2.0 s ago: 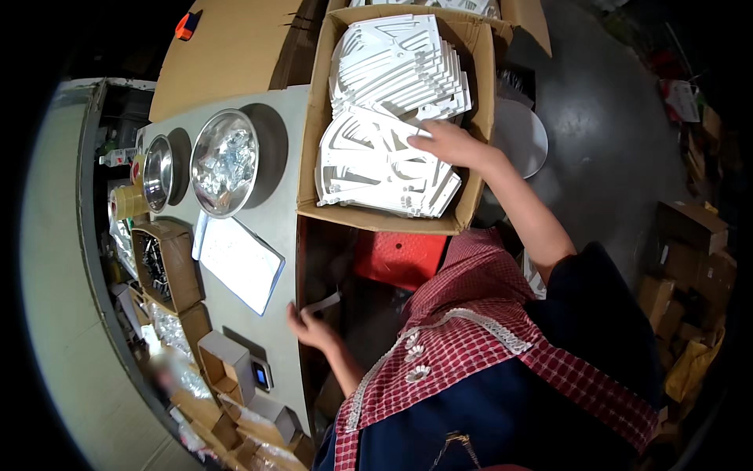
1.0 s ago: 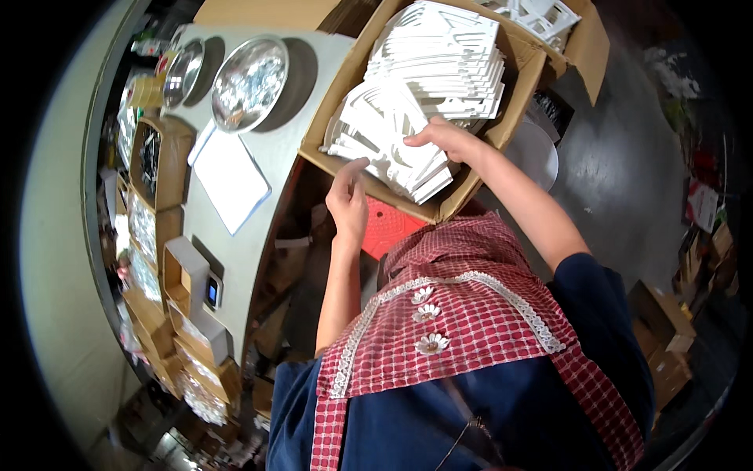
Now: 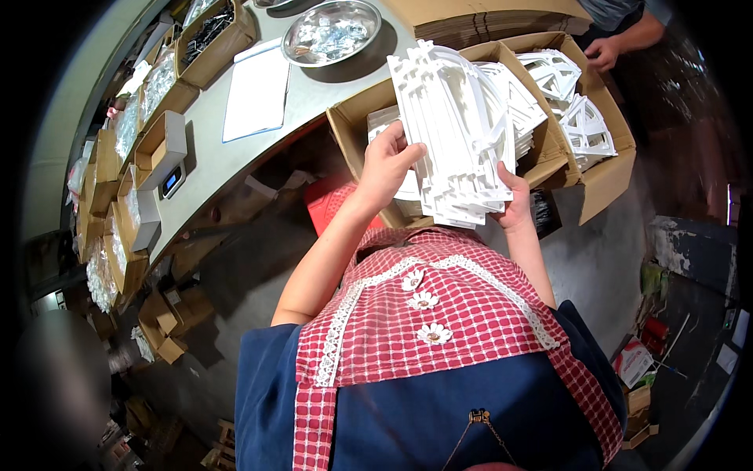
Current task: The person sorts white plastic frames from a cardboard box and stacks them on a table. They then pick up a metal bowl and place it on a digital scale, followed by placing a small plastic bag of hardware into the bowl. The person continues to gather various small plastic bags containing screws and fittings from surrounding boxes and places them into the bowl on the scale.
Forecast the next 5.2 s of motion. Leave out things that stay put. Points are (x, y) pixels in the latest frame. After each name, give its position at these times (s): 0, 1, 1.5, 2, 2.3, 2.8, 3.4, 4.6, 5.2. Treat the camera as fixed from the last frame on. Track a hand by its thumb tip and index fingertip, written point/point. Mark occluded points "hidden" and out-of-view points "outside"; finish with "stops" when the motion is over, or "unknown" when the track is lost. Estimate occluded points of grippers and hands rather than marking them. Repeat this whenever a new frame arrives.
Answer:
stack of white plastic fan-shaped frames: (453, 132) (435, 136) (373, 166) (301, 200) (316, 181) (355, 152) (372, 140) (437, 59) (362, 50)
steel bowl with small hardware bags: (332, 33) (332, 33) (332, 33) (332, 33) (332, 33) (332, 33) (332, 33) (273, 56) (240, 93)
left hand: (423, 145)/(427, 131) (411, 149)/(399, 133) (342, 188)/(349, 175) (280, 235)/(288, 219) (294, 214)/(290, 203) (326, 178)/(327, 164) (345, 150)/(345, 145) (282, 86)/(292, 81) (251, 125)/(263, 121)
right hand: (501, 162)/(474, 155) (472, 168)/(459, 159) (394, 199)/(391, 185) (323, 251)/(321, 231) (348, 216)/(349, 191) (407, 179)/(423, 167) (419, 181)/(433, 168) (503, 106)/(501, 95) (407, 33)/(408, 31)

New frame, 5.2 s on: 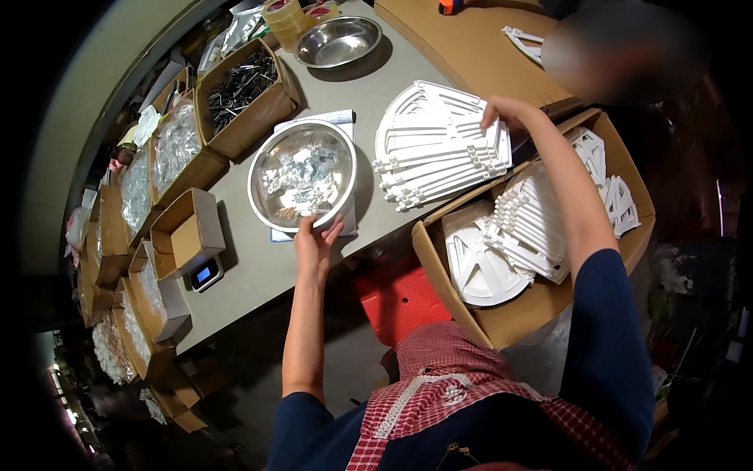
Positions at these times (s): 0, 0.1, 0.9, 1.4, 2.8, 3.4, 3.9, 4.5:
stack of white plastic fan-shaped frames: (587, 153) (587, 153) (587, 153) (587, 153) (583, 157) (578, 159) (598, 147) (666, 244)
left hand: (314, 214)/(323, 207) (313, 212)/(325, 208) (527, 178)/(532, 157) (509, 119)/(512, 87) (512, 137)/(518, 93) (518, 137)/(525, 95) (513, 139)/(520, 95) (622, 168)/(616, 165)
right hand: (483, 124)/(479, 120) (480, 129)/(474, 121) (618, 212)/(623, 202) (627, 200)/(634, 185) (586, 153)/(582, 156) (591, 144)/(592, 147) (610, 137)/(605, 135) (685, 235)/(677, 221)

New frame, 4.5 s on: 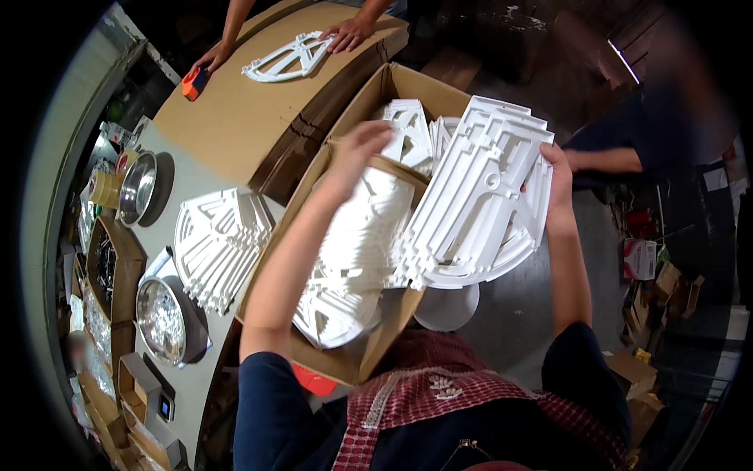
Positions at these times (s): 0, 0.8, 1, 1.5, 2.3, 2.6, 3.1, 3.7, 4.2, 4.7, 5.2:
stack of white plastic fan-shaped frames: (221, 245) (221, 245) (221, 245) (221, 245) (221, 245) (221, 245) (221, 245) (221, 245) (221, 245) (221, 245) (205, 238)
stack of white plastic fan-shaped frames: (480, 198) (532, 357) (540, 360) (394, 398) (237, 409) (247, 403) (249, 396) (234, 394) (181, 374) (254, 312) (300, 284)
small bunch of white plastic frames: hidden hidden hidden hidden (210, 220) (207, 222) (176, 198) (250, 103) (241, 51) stops
left hand: (382, 138)/(386, 132) (510, 282)/(498, 267) (484, 342)/(475, 325) (352, 378)/(349, 355) (247, 432)/(243, 424) (255, 426)/(251, 416) (259, 424)/(254, 414) (237, 431)/(232, 420) (194, 363)/(194, 347) (212, 300)/(205, 279) (240, 251)/(230, 226)
right hand: (541, 143)/(520, 132) (539, 233)/(517, 230) (542, 241)/(522, 242) (446, 281)/(426, 275) (251, 225)/(237, 212) (242, 228)/(226, 213) (200, 186)/(194, 176) (260, 128)/(249, 114) (240, 290)/(238, 260) (370, 256)/(361, 227) (420, 244)/(414, 218)

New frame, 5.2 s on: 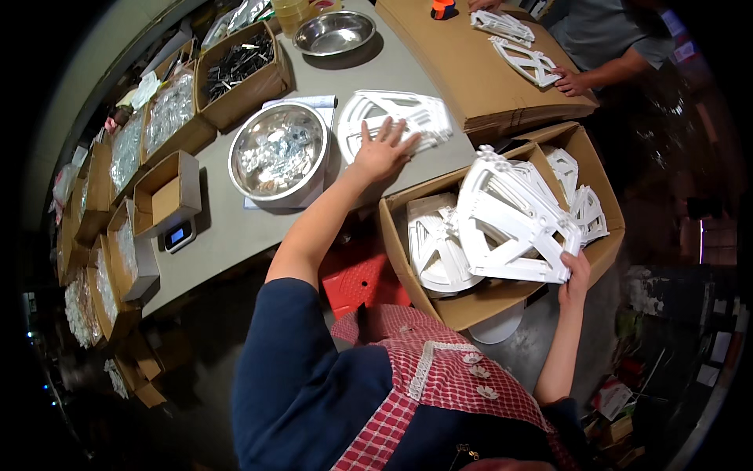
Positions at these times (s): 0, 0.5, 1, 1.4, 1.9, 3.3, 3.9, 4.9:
stack of white plastic fan-shaped frames: (393, 122) (371, 84) stops
stack of white plastic fan-shaped frames: (513, 219) (412, 144) stops
left hand: (406, 158)/(418, 133) (381, 110)/(388, 91) (411, 130)/(412, 119) (402, 114)/(399, 111) (389, 114)/(382, 113) (373, 106)/(357, 109) (383, 135)/(377, 121) (419, 288)/(425, 279)
right hand: (565, 254)/(563, 236) (472, 142)/(463, 135) (465, 155)/(472, 147) (495, 260)/(494, 251) (495, 291)/(493, 289) (495, 287)/(501, 267) (492, 285)/(493, 273) (485, 291)/(484, 286)

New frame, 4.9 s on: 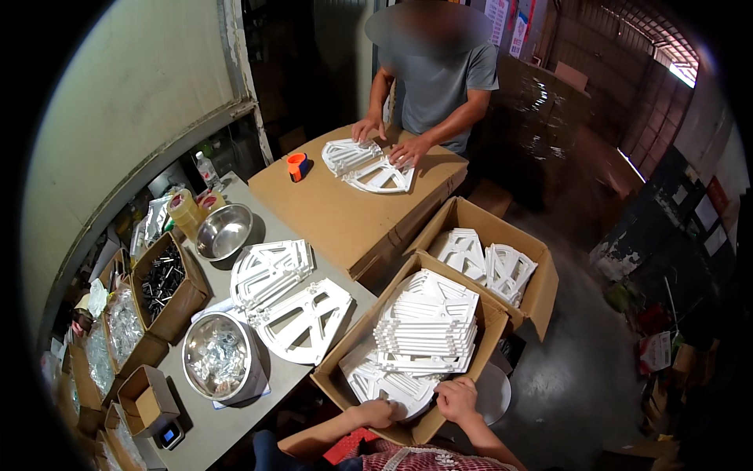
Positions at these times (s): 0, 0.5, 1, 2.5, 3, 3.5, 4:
left hand: (391, 419)/(395, 409) (393, 413)/(391, 407) (395, 392)/(398, 386) (317, 307)/(302, 296) (317, 305)/(303, 296) (311, 306)/(295, 291) (291, 355)/(271, 345)
right hand: (444, 395)/(440, 392) (446, 393)/(442, 392) (446, 390)/(442, 389) (451, 391)/(446, 385) (445, 386)/(441, 383) (451, 313)/(452, 294) (351, 299)/(355, 271)

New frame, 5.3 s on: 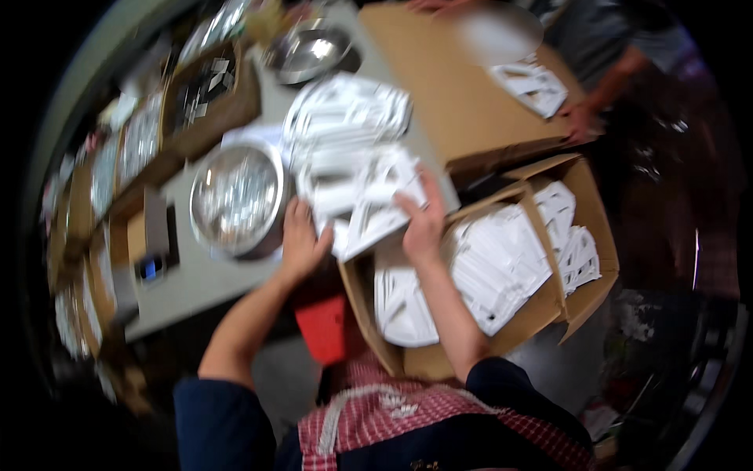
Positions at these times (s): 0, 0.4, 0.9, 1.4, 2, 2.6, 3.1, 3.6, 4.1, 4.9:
stack of white plastic fan-shaped frames: (346, 112) (346, 112) (346, 112) (346, 108) (348, 51) (332, 100) (345, 105) (346, 108) (337, 112) (337, 112)
stack of white plastic fan-shaped frames: (360, 198) (362, 199) (478, 228) (475, 336) (495, 333) (482, 339) (460, 308) (388, 204) (369, 194) (375, 179)
left hand: (329, 229)/(305, 201) (331, 229)/(309, 200) (329, 225)/(327, 209) (349, 137)/(340, 120) (340, 68)/(331, 75) (336, 135)/(328, 115) (347, 140)/(341, 127) (348, 134)/(343, 123) (348, 199)/(344, 176) (343, 237)/(341, 214)
right hand: (400, 198)/(413, 171) (399, 212)/(411, 176) (526, 232)/(518, 220) (536, 332)/(532, 311) (534, 340)/(525, 326) (539, 340)/(535, 320) (526, 310)/(519, 289) (461, 186)/(452, 171) (420, 179)/(423, 165) (432, 171)/(431, 162)

